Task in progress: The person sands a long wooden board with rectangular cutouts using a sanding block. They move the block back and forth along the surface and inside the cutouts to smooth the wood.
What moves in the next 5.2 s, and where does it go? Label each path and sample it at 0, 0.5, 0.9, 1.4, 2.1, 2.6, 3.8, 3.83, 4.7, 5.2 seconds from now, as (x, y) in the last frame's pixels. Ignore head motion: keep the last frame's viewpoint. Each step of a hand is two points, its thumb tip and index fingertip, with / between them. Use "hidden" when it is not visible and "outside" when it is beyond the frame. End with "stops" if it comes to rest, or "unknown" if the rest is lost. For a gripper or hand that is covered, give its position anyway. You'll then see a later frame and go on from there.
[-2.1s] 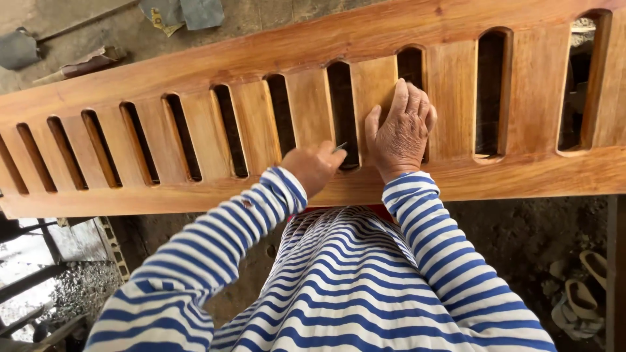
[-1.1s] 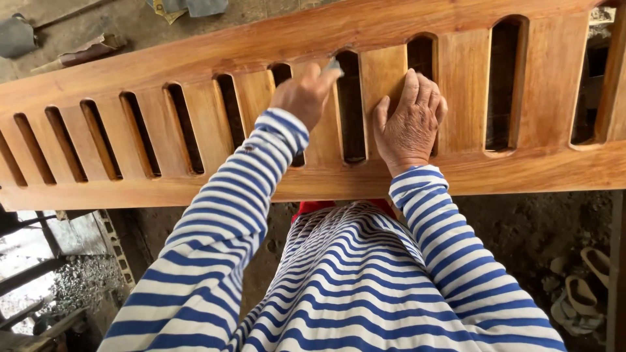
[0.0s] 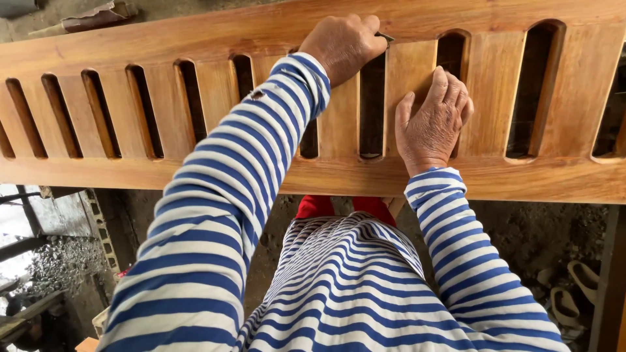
folded gray sandpaper: (382, 37) (319, 25) (357, 40) (225, 115) (175, 138) (177, 146) (196, 204) (195, 202) (182, 190) (164, 194)
left hand: (355, 41)/(364, 50) (332, 30)/(329, 23) (350, 50)/(340, 11) (215, 115)/(215, 111) (164, 133)/(169, 132) (167, 142)/(173, 138) (199, 197)/(199, 200) (196, 196)/(196, 199) (172, 183)/(179, 178) (160, 187)/(161, 183)
right hand: (409, 96)/(436, 70) (409, 97)/(436, 71) (409, 97)/(435, 70) (429, 15)/outside (333, 58)/(343, 32) (231, 160)/(246, 131) (184, 204)/(192, 196) (181, 204)/(190, 194) (217, 243)/(205, 217) (359, 124)/(388, 105)

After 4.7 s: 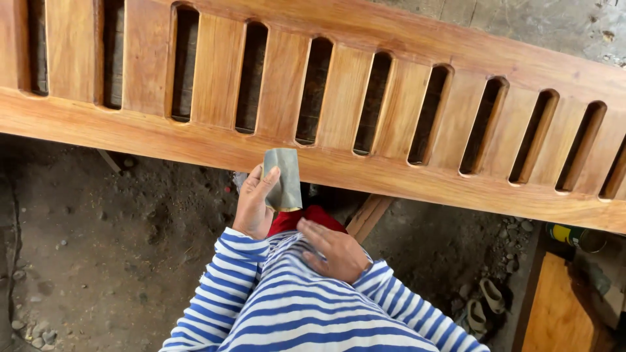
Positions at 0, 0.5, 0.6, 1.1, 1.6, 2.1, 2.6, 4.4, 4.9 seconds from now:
folded gray sandpaper: (284, 179) (264, 180) (261, 183) (236, 161) (266, 128) (331, 139) (340, 78) (305, 13) (437, 53)
left hand: (277, 169)/(280, 165) (264, 172)/(261, 167) (261, 173)/(259, 169) (238, 153)/(237, 153) (275, 138)/(266, 135) (334, 158)/(342, 141) (349, 95)/(362, 71) (316, 31)/(323, 8) (453, 78)/(468, 63)
right hand: (308, 243)/(307, 213) (465, 148)/(505, 139) (444, 155)/(485, 145) (266, 199)/(269, 172) (314, 188)/(308, 193) (448, 127)/(449, 117) (411, 118)/(430, 98) (413, 118)/(436, 96) (408, 122)/(434, 100)

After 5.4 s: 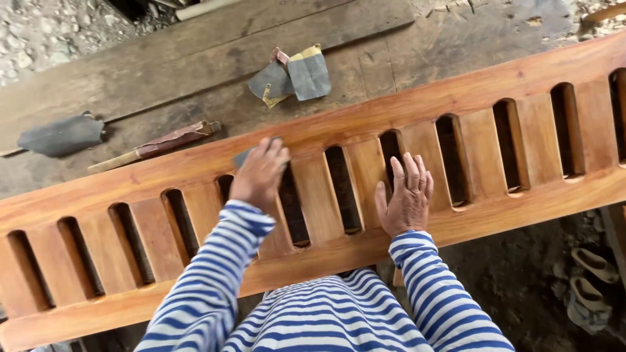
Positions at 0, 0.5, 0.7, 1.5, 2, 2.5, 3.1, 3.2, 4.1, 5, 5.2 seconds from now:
folded gray sandpaper: (254, 159) (361, 125) (417, 99) (289, 139) (317, 133) (351, 135) (190, 170) (202, 166) (181, 168) (212, 261) (212, 261)
left hand: (285, 169)/(290, 150) (384, 145)/(394, 132) (440, 120)/(451, 104) (317, 155)/(324, 147) (341, 150)/(353, 134) (375, 154)/(382, 142) (222, 174)/(223, 155) (234, 173)/(236, 155) (214, 165)/(217, 150) (230, 263)/(229, 249) (235, 263)/(232, 250)
right hand: (380, 187)/(393, 160) (379, 189)/(394, 162) (377, 188)/(394, 166) (379, 189)/(394, 162) (381, 188)/(393, 163) (381, 187)/(394, 160) (383, 190)/(393, 163) (382, 190)/(393, 163) (381, 189)/(396, 163) (341, 254)/(349, 235) (341, 253)/(350, 237)

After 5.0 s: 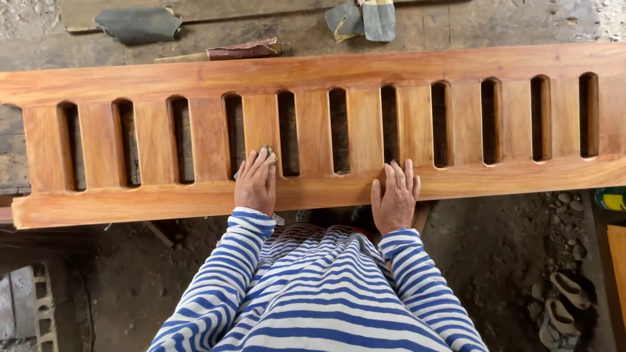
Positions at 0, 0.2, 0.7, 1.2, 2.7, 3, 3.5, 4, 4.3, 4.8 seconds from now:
folded gray sandpaper: (256, 162) (256, 164) (258, 168) (261, 169) (282, 171) (281, 171) (311, 150) (318, 164) (313, 163) (313, 163)
left hand: (273, 168)/(274, 155) (276, 171)/(276, 158) (277, 174)/(274, 158) (280, 174)/(277, 157) (302, 173)/(300, 157) (302, 172)/(300, 156) (326, 154)/(326, 142) (336, 162)/(322, 130) (258, 59)/(249, 34) (254, 54)/(245, 44)
right hand: (375, 182)/(386, 165) (375, 182)/(387, 168) (320, 193)/(331, 169) (342, 180)/(345, 161) (342, 95)/(348, 74) (345, 90)/(347, 73) (380, 147)/(378, 133) (410, 147)/(416, 133) (417, 138)/(428, 122) (417, 137)/(430, 122)

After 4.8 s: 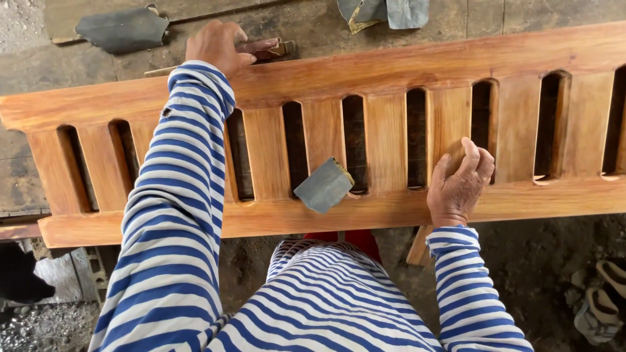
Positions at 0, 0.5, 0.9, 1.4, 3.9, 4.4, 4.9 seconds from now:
wooden stick wrapped in reddish sandpaper: (223, 59) (236, 29) (270, 77) (274, 70) hidden (273, 36) (273, 36)
left hand: (253, 56)/(242, 44) (280, 41)/(280, 32) (335, 101)/(332, 103) (338, 104)/(339, 84) unknown
right hand: (448, 157)/(466, 140) (447, 158)/(465, 141) (446, 158)/(466, 141) (443, 160)/(464, 142) (447, 159)/(467, 141) (447, 155)/(466, 138) (433, 152)/(445, 151)

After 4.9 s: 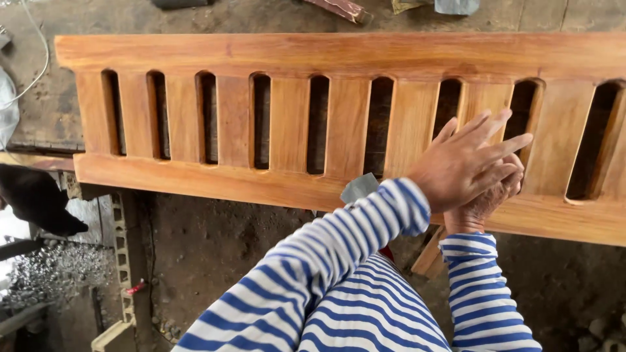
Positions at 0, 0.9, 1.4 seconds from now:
folded gray sandpaper: (359, 191) (334, 214) (348, 216)
left hand: (502, 169)/(520, 130) (338, 206)/(325, 178) (355, 195)/(359, 191)
right hand: (465, 151)/(478, 151) (364, 197)/(368, 195) (378, 195)/(381, 178)

